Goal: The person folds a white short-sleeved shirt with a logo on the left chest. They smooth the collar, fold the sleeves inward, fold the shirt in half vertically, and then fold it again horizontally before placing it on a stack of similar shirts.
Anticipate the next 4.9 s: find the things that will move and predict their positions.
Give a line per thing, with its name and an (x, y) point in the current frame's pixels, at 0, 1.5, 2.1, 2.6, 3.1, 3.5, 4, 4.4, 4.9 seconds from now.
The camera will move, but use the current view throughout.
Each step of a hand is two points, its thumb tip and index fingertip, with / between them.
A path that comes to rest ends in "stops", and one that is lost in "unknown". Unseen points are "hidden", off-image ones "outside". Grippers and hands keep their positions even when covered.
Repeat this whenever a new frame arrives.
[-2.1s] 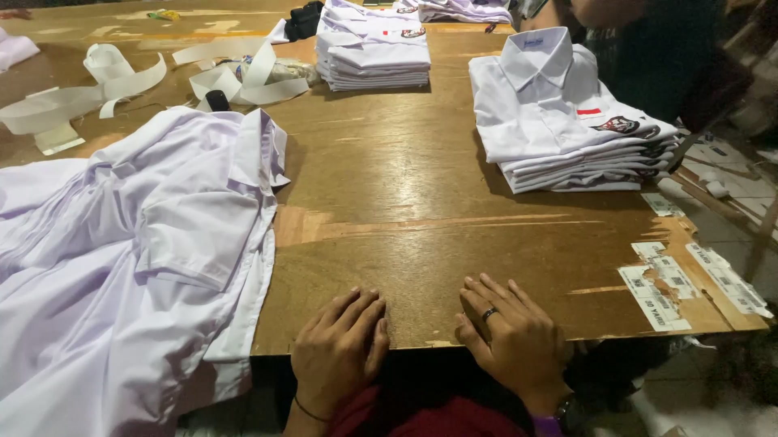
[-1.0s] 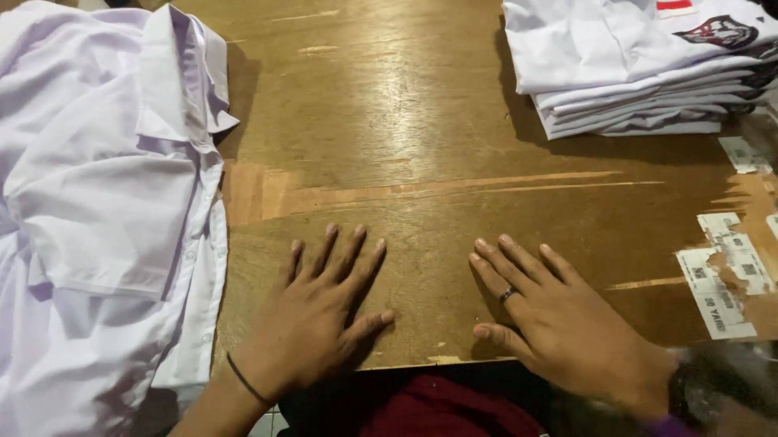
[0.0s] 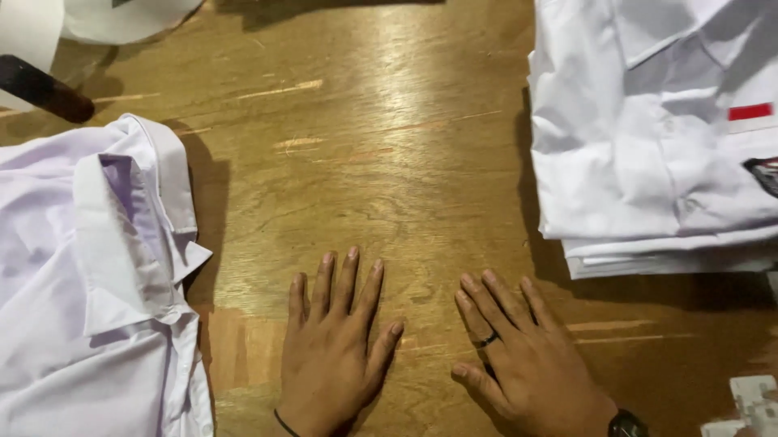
white short-sleeved shirt with chest logo: (91, 303) (166, 301) (168, 298) (190, 290) (230, 298) (394, 287) (489, 310) (689, 359) (432, 270)
left hand: (399, 325)/(380, 261) (72, 278)/(29, 260) (36, 272)/(32, 279) (109, 272)/(118, 271) (382, 351)/(374, 332) outside/(567, 386) unknown
right hand: (450, 371)/(455, 291) (166, 148)/(186, 84) (184, 123)/(199, 103) (265, 102)/(273, 88) (359, 130)/(359, 117) (509, 138)/(503, 123) unknown

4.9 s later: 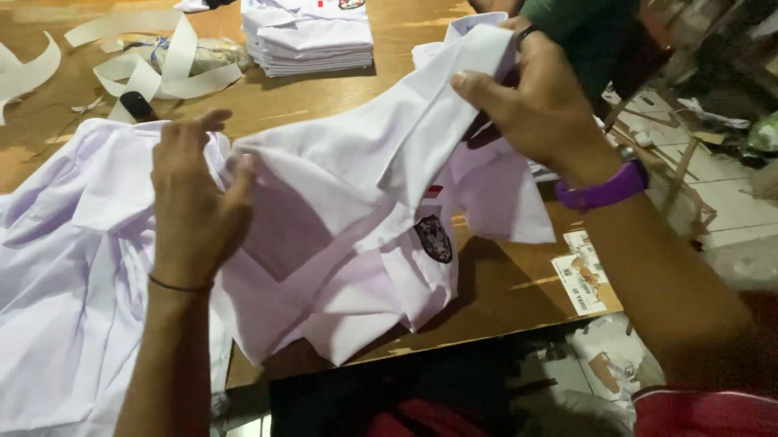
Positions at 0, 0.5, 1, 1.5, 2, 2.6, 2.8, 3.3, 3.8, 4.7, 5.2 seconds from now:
white short-sleeved shirt with chest logo: (371, 218) (352, 245) (357, 239) (360, 252) (349, 252) (350, 257) (342, 253) (334, 239) stops
left hand: (246, 160)/(237, 120) (347, 192)/(344, 167) (333, 187)/(346, 154) (306, 212)/(317, 177) (311, 202)/(314, 187) (280, 206)/(288, 185) (284, 204)/(286, 187) (266, 182)/(272, 167) (272, 189)/(245, 169) (257, 183)/(213, 150) (251, 183)/(252, 183)
right hand: (455, 79)/(472, 57) (344, 172)/(347, 135) (363, 175)/(362, 144) (409, 178)/(389, 161) (399, 184)/(387, 169) (399, 179)/(390, 173) (404, 173)/(396, 169) (421, 174)/(415, 151) (414, 163)/(431, 112) (416, 163)/(418, 159) (425, 152)/(430, 151)

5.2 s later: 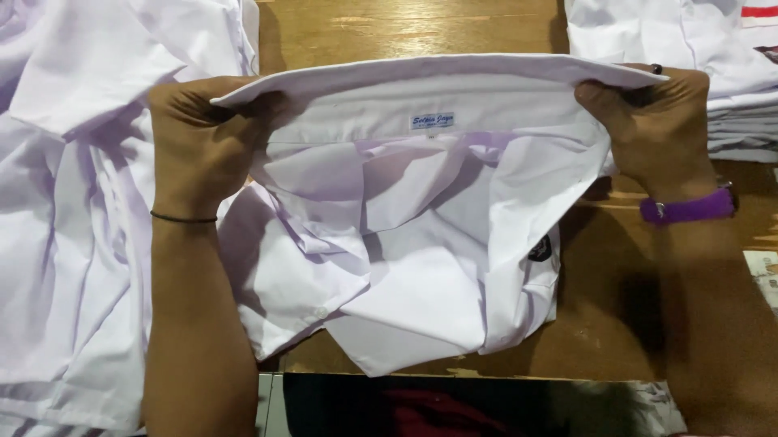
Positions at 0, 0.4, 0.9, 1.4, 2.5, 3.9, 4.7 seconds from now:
white short-sleeved shirt with chest logo: (401, 212) (404, 214) (399, 229) (398, 223) (406, 212) (403, 202) (406, 199)
left hand: (286, 99)/(287, 99) (312, 115)/(296, 110) (294, 149)/(304, 141) (285, 121)/(273, 126) (287, 92)/(258, 127) (284, 84)/(288, 94) (266, 84)/(239, 47)
right hand: (575, 87)/(583, 85) (564, 103)/(569, 90) (560, 136)/(552, 116) (593, 133)/(584, 138) (553, 97)/(590, 137) (580, 89)/(595, 128) (566, 86)/(564, 118)

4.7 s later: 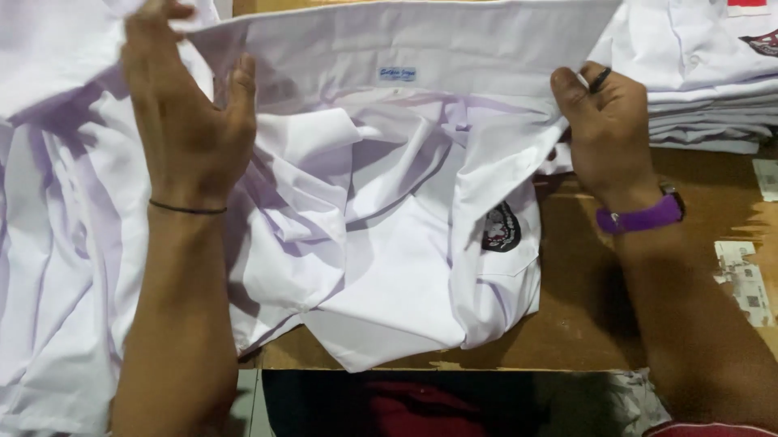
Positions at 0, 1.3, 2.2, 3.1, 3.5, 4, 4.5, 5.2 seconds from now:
white short-sleeved shirt with chest logo: (389, 188) (401, 212) (396, 205) (399, 203) (397, 203) (388, 205) (389, 199) (397, 191)
left hand: (237, 62)/(203, 20) (387, 136)/(391, 128) (390, 152)/(397, 140) (392, 149)/(403, 136) (392, 151)/(402, 140) (392, 152)/(402, 138) (390, 151)/(391, 151) (389, 153)/(394, 149)
right hand: (555, 70)/(553, 105) (478, 161)/(483, 155) (588, 95)/(609, 112) (577, 98)/(607, 100) (572, 103)/(606, 108) (571, 101)/(607, 106) (572, 101)/(606, 101) (572, 100)/(604, 100)

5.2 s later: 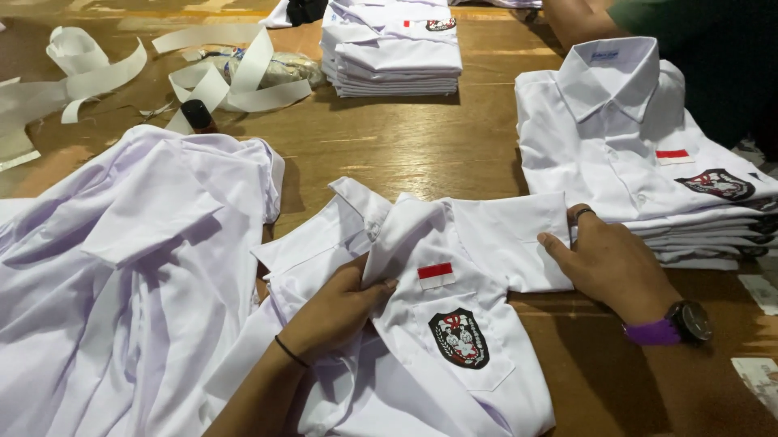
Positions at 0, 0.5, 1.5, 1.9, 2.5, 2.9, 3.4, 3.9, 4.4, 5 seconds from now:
white short-sleeved shirt with chest logo: (401, 316) (398, 316) (395, 335) (408, 331) (411, 314) (396, 319) (402, 328) (405, 328) (429, 333) (444, 355)
left hand: (395, 283)/(400, 279) (395, 281)/(399, 277) (392, 278)/(397, 277) (386, 215)/(371, 228) (361, 234)/(356, 257) (354, 235)/(349, 253) (330, 274)/(313, 226) outside/(236, 395) (262, 430)/(223, 376) (307, 305)/(326, 293)
right hand: (543, 236)/(572, 235) (542, 236)/(572, 233) (559, 223)/(569, 225) (570, 208)/(571, 207) (543, 242)/(545, 220) (540, 237)/(546, 237) (624, 349)/(624, 334) (534, 385)/(527, 377) (601, 292)/(603, 284) outside

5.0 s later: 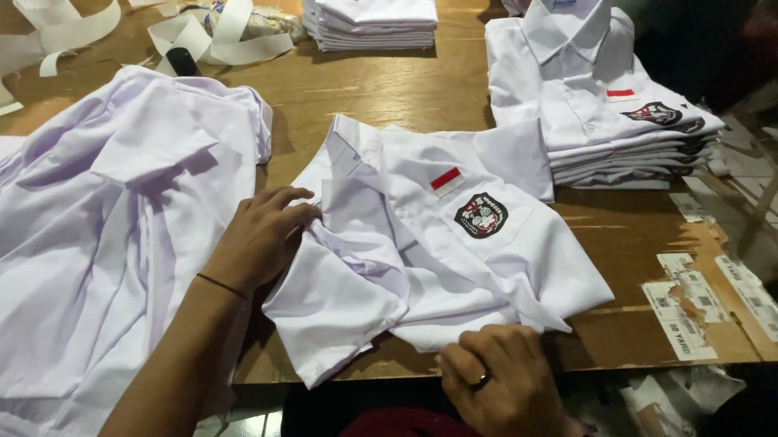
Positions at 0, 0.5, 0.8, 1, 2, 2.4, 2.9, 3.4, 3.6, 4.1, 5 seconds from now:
white short-sleeved shirt with chest logo: (425, 249) (436, 241) (463, 219) (465, 224) (468, 269) (449, 280) (457, 272) (443, 269) (443, 271) (443, 277) (452, 273)
left hand: (304, 227)/(320, 215) (301, 242)/(301, 236) (330, 265)/(318, 247) (343, 276)/(326, 248) (265, 271)/(250, 235) (308, 278)/(301, 201) (293, 201)/(302, 189) (256, 204)/(269, 179) (257, 203)/(262, 167) (261, 145)/(265, 166) (506, 117)/(473, 112)
right hand: (436, 354)/(445, 346) (469, 314)/(479, 288) (584, 238)/(594, 222) (456, 353)/(493, 327) (751, 267)/(748, 278) (596, 258)/(601, 245) (628, 244)/(669, 208) (624, 233)/(627, 221) (638, 252)/(632, 242) (603, 174)/(604, 155) (591, 172)/(609, 140)

